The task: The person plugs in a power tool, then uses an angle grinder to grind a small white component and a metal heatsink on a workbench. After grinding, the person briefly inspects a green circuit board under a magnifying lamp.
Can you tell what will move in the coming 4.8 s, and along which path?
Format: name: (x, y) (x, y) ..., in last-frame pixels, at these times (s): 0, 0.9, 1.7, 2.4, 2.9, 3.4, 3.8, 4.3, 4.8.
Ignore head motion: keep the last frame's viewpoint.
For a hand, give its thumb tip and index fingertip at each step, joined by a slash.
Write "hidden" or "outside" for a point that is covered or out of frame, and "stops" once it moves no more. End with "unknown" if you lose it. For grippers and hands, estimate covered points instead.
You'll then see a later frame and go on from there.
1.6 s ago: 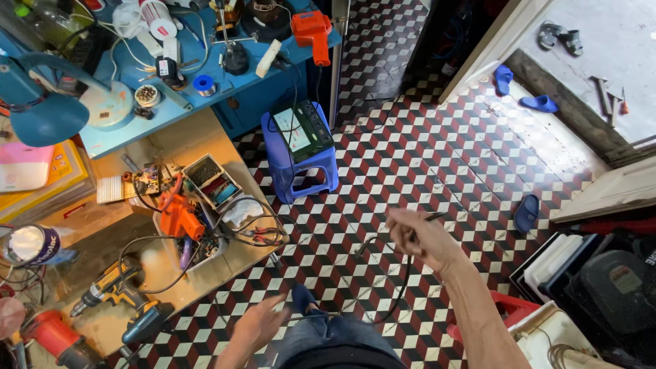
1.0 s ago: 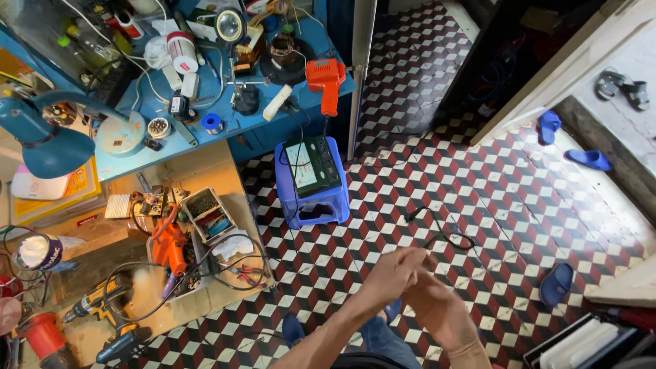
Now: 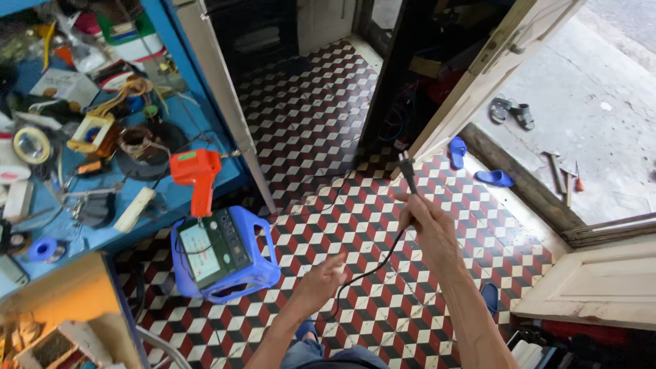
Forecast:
black power plug with cord: (406, 167) (405, 84) (391, 50) (391, 2) outside outside outside outside outside
cream wooden door: (494, 70) outside (545, 71) (487, 8) stops
left hand: (341, 277)/(340, 256) (412, 90)/(417, 97) (397, 58)/(402, 68) (387, 37)/(383, 30) (376, 30)/(377, 30) (378, 24)/(378, 24) (382, 24)/(382, 24) (374, 27)/(373, 24) (370, 22)/(368, 18)
right hand: (412, 201)/(394, 203) (436, 69)/(439, 56) (438, 149)/(443, 146) (387, 10)/(386, 18) outside outside outside outside/(369, 9) outside

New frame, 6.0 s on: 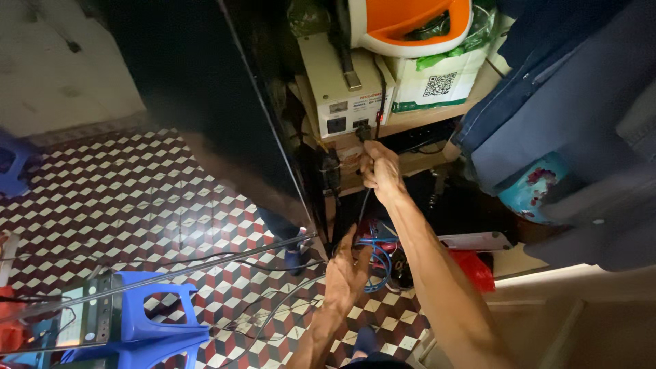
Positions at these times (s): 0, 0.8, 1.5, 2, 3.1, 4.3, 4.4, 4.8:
black power plug with cord: (363, 133) (370, 149) (344, 163) hidden hidden hidden hidden hidden
left hand: (367, 247)/(350, 223) (376, 266)/(357, 238) (362, 293)/(337, 261) outside unknown
right hand: (370, 148)/(363, 150) (377, 157)/(369, 164) (349, 166)/(343, 170) outside unknown

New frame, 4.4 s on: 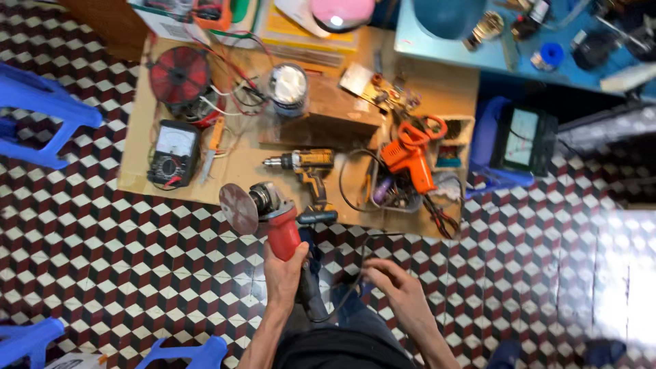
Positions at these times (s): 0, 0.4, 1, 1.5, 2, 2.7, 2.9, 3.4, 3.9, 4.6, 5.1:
red and black angle grinder: (284, 236) (458, 264) (553, 253) (567, 262) (614, 305) (580, 300) (562, 294) (495, 266) (473, 240) (454, 184) (447, 175)
small shiny white metal strip: hidden hidden hidden hidden hidden hidden hidden (334, 116) (349, 114) (389, 124) (395, 126)
left hand: (304, 245)/(288, 239) (499, 340)/(495, 306) (609, 365)/(569, 319) (601, 366)/(578, 346) (544, 362)/(557, 342) (506, 333)/(515, 333) (470, 292)/(475, 278) (338, 124)/(333, 110) (346, 118)/(343, 112) (385, 126)/(380, 120) (387, 127)/(386, 126)
right hand: (374, 274)/(366, 267) (495, 308)/(463, 276) outside/(620, 274) outside/(635, 274) outside (643, 301)/(619, 283) (617, 281)/(605, 271) (501, 233)/(517, 229) (472, 199)/(487, 197) (458, 158)/(479, 147) (444, 144)/(470, 132)

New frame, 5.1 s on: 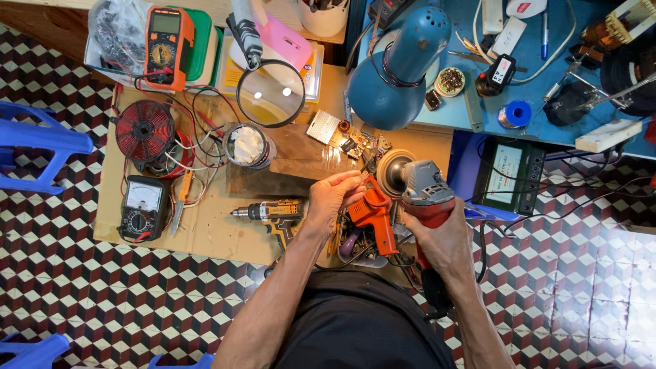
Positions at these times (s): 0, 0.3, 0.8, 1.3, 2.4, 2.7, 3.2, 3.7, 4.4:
red and black angle grinder: (429, 217) (420, 212) (415, 209) (414, 208) (409, 209) (408, 209) (425, 204) (414, 201) (414, 201)
small shiny white metal strip: (366, 175) (364, 175) (362, 180) stops
left hand: (356, 178)/(358, 173) (358, 178)/(357, 170) (356, 184)/(345, 164) (358, 183)/(344, 167) (356, 186)/(344, 168) (356, 185)/(343, 167) (352, 184)/(347, 174) stops
right hand: (404, 215)/(440, 195) (395, 212)/(429, 194) (392, 210)/(421, 191) (390, 209)/(421, 191) (387, 211)/(417, 190) (388, 213)/(417, 189) (402, 205)/(434, 191) (391, 204)/(423, 185) (390, 204)/(423, 184)

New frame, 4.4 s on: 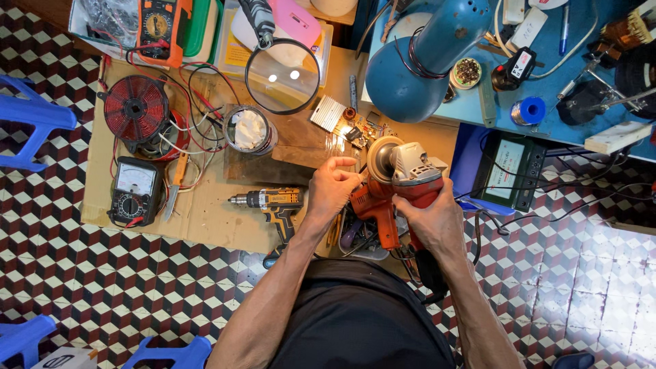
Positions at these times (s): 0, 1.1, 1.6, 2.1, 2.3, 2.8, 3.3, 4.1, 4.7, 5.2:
red and black angle grinder: (420, 197) (428, 202) (438, 211) (448, 226) (449, 221) (443, 195) (431, 188) (425, 187) stops
small shiny white metal strip: (364, 175) (362, 170) (353, 163) (343, 151) (356, 162) (364, 157) (366, 163) (365, 164) stops
left hand: (360, 177)/(353, 162) (356, 175)/(355, 162) (350, 165)/(353, 161) (350, 158)/(348, 144) (357, 162)/(353, 154) (361, 162)/(360, 156) (360, 165)/(360, 155) (361, 167)/(350, 153) stops
right hand: (397, 199)/(430, 179) (404, 203)/(435, 190) (413, 210)/(445, 196) (423, 222)/(451, 210) (425, 220)/(456, 210) (418, 198)/(451, 182) (408, 192)/(441, 170) (404, 193)/(434, 167) stops

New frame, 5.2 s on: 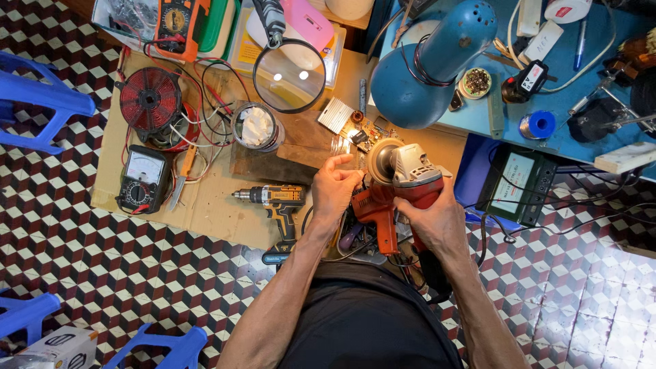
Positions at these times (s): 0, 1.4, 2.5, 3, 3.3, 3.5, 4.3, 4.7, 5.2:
red and black angle grinder: (419, 198) (416, 198) (422, 195) (419, 195) (437, 197) (438, 198) (436, 200) (430, 196) (427, 196)
small shiny white metal strip: (364, 172) (362, 169) (362, 169) (364, 171) (353, 161) (355, 159) (377, 163) (374, 162) (372, 168)
left hand: (361, 172)/(351, 156) (360, 169)/(351, 155) (356, 170)/(358, 165) (357, 172)/(359, 167) (346, 167)/(347, 165) (348, 163)/(350, 162) (366, 165)/(368, 160) (368, 165)/(362, 151) (371, 168)/(361, 152)
right hand: (399, 202)/(430, 178) (396, 201)/(430, 177) (399, 197)/(434, 176) (397, 198)/(432, 175) (412, 197)/(447, 183) (415, 199)/(446, 187) (411, 203)/(441, 188) (407, 198)/(442, 183) (405, 199)/(439, 182)

